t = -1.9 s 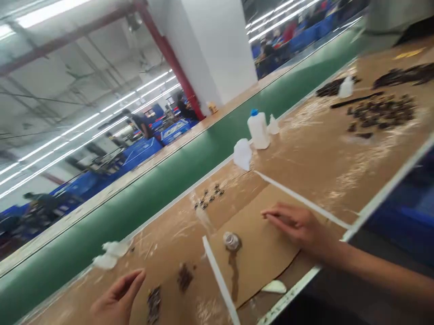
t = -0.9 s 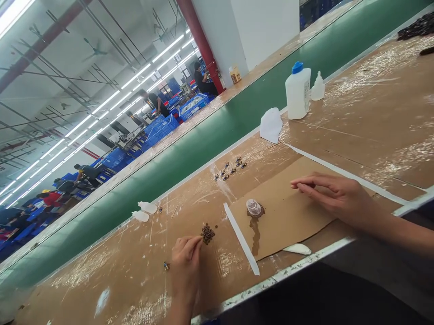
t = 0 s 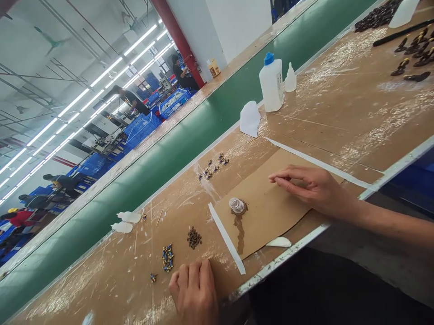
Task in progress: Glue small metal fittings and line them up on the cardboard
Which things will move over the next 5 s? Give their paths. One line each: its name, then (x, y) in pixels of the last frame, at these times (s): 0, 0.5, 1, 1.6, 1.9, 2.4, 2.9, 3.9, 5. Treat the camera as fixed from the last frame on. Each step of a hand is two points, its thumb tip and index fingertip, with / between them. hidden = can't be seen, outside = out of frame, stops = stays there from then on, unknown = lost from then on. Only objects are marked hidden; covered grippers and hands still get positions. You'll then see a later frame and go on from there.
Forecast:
small brass metal fitting: (153, 278) (153, 278) (153, 278) (153, 278) (153, 278) (153, 277) (176, 255) (232, 200) (235, 198)
left hand: (206, 264)/(208, 260) (203, 287)/(204, 275) (206, 286)/(205, 270) (206, 288)/(206, 268) (168, 291)/(167, 280) (152, 280)/(154, 271) unknown

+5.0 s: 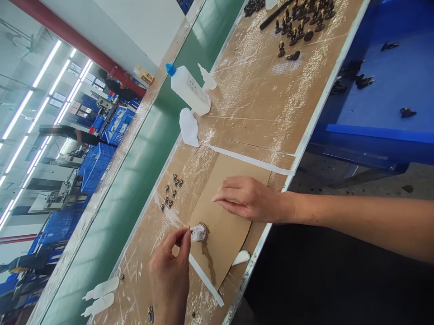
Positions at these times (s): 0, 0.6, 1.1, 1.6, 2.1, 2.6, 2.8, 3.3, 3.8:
small brass metal fitting: (191, 231) (185, 264) (182, 274) (188, 234) (179, 251) outside (191, 323) (191, 319) (192, 320)
left hand: (190, 232)/(189, 233) (182, 268)/(178, 264) (178, 276)/(175, 273) (186, 234)/(185, 236) (176, 254)/(170, 255) outside outside outside (190, 324)/outside

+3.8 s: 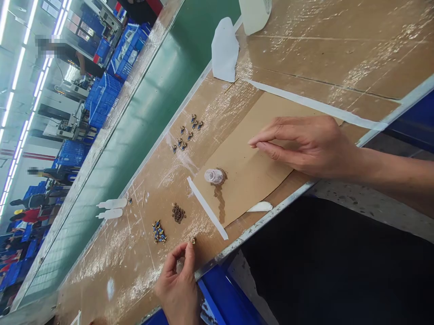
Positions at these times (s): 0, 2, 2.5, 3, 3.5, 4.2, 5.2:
small brown round cap: hidden hidden hidden (177, 226) (193, 233) stops
left hand: (190, 243)/(186, 244) (140, 233)/(135, 238) (170, 220)/(175, 216) (176, 227)/(180, 226) (189, 239)/(191, 236) (192, 249)/(191, 239) (149, 242)/(151, 239)

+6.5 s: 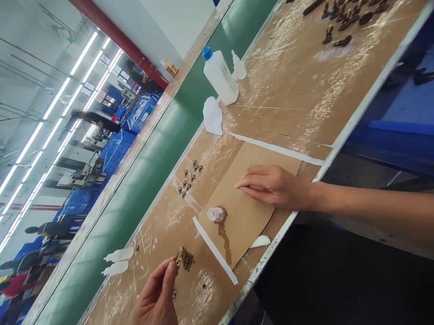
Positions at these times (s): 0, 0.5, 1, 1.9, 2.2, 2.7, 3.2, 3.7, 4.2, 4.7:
small brass metal fitting: (178, 259) (210, 213) (211, 209) (192, 275) (196, 301) (194, 274) (208, 213) (205, 216) (201, 297) (201, 289)
left hand: (176, 259)/(170, 259) (210, 212)/(205, 214) (211, 208)/(208, 211) (192, 274)/(185, 276) (193, 302)/(187, 307) (190, 273)/(183, 277) (206, 210)/(203, 214) (203, 215)/(197, 218) (197, 295)/(191, 302) (199, 290)/(194, 295)

